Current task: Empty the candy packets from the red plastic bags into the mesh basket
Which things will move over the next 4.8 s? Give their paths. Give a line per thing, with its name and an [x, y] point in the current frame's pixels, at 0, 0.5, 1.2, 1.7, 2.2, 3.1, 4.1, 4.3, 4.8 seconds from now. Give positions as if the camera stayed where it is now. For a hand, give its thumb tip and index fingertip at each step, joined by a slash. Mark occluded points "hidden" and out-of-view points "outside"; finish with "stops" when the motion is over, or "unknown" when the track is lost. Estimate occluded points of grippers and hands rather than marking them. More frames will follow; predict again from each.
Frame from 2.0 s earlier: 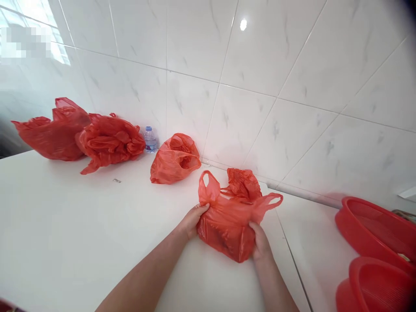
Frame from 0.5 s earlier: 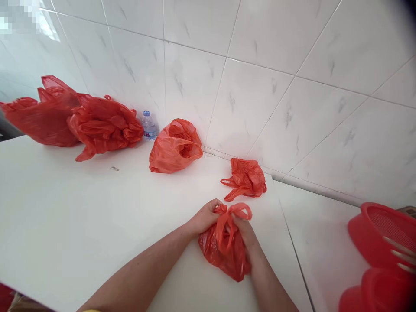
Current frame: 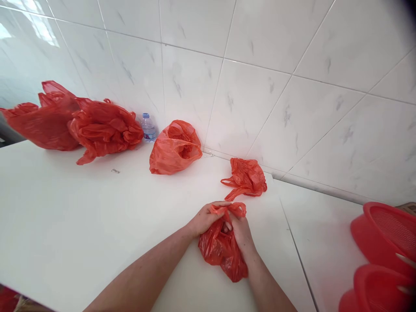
red plastic bag: [222, 246] [223, 243] [220, 239] [222, 239] [223, 242] [227, 234] [234, 228] [238, 236] [172, 192]
left hand: [226, 212]/[232, 203] [222, 205]/[225, 202] [222, 205]/[224, 202] [223, 208]/[224, 205] [223, 207]/[224, 206] [218, 204]/[218, 204] [227, 222]/[227, 197] [230, 236]/[241, 223] [167, 192]/[166, 185]

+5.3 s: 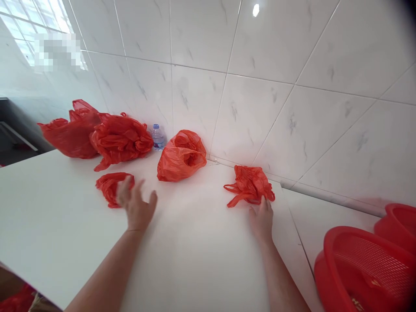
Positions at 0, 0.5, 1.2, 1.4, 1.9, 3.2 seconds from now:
red plastic bag: [256, 188] [232, 190] [238, 205] [274, 226] hidden [253, 202]
crumpled red plastic bag: [244, 179] [216, 178] [235, 180] [234, 190] [230, 200] [233, 170]
left hand: [155, 191]/[145, 180] [214, 199]/[217, 193] [209, 196]/[209, 198] [202, 190]/[202, 191] [234, 234]/[237, 216] [223, 202]/[222, 204]
right hand: [252, 206]/[262, 194] [238, 212]/[238, 197] [262, 217]/[264, 215] [287, 231]/[284, 234] unknown

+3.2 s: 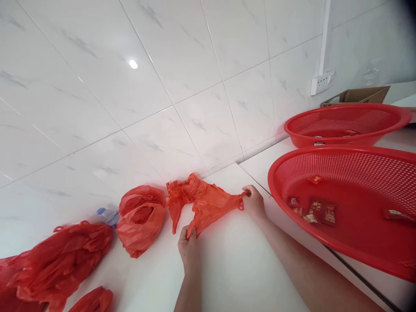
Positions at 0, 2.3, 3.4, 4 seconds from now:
red plastic bag: [211, 205] [215, 230] [222, 251] [220, 252]
left hand: [195, 226]/[198, 227] [194, 236]/[196, 222] [218, 260]/[218, 238] [193, 235]/[194, 238]
right hand: [243, 198]/[242, 191] [217, 238]/[219, 232] [220, 213]/[223, 219] [217, 232]/[220, 228]

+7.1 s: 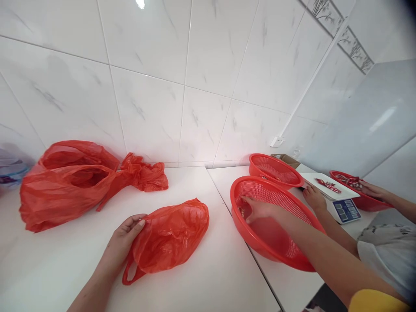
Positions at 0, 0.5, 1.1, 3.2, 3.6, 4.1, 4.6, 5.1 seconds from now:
red plastic bag: [170, 237] [171, 237] [171, 238] [171, 237] [166, 242] [168, 239] [171, 245] [172, 246]
handful of red candy packets: [244, 211] [231, 214] [198, 221] [151, 259] stops
dark red patterned candy packet: hidden hidden hidden [253, 206] [173, 237] [171, 236] hidden hidden
right hand: [302, 186]/[304, 194] [302, 192]/[307, 196] [216, 215]/[207, 218] [249, 211]/[250, 207] [177, 242]/[170, 237] [176, 241]/[173, 221] [188, 228]/[189, 213] [186, 228]/[185, 227]

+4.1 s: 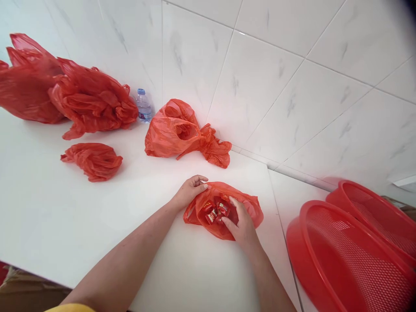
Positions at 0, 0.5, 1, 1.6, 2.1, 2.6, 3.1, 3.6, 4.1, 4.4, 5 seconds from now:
right hand: [226, 216]/[229, 198] [238, 212]/[242, 199] [240, 212]/[236, 209] [241, 215]/[240, 206] [233, 207]/[236, 196] [246, 206]/[242, 210] [250, 206]/[247, 214] [243, 211]/[243, 213] [238, 212]/[235, 208] [238, 214]/[237, 207] [239, 215]/[240, 207]

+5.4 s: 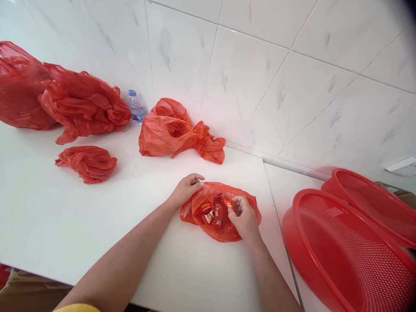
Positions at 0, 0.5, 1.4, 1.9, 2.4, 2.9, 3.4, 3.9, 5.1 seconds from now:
red plastic bag: [218, 211] [226, 213] stops
small orange-red candy packet: [228, 204] [224, 203] [222, 206] [221, 207] [220, 208] hidden hidden hidden hidden
left hand: [204, 184]/[206, 181] [216, 200]/[222, 198] [218, 207]/[221, 205] [216, 210]/[219, 214] [217, 211]/[221, 213] [212, 201]/[217, 203] stops
right hand: [230, 208]/[232, 202] [231, 211]/[227, 203] [226, 210]/[225, 211] [226, 210]/[222, 211] [224, 211]/[221, 215] [225, 218]/[223, 207] [232, 210]/[226, 204] [239, 205]/[236, 197] [226, 214]/[221, 207]

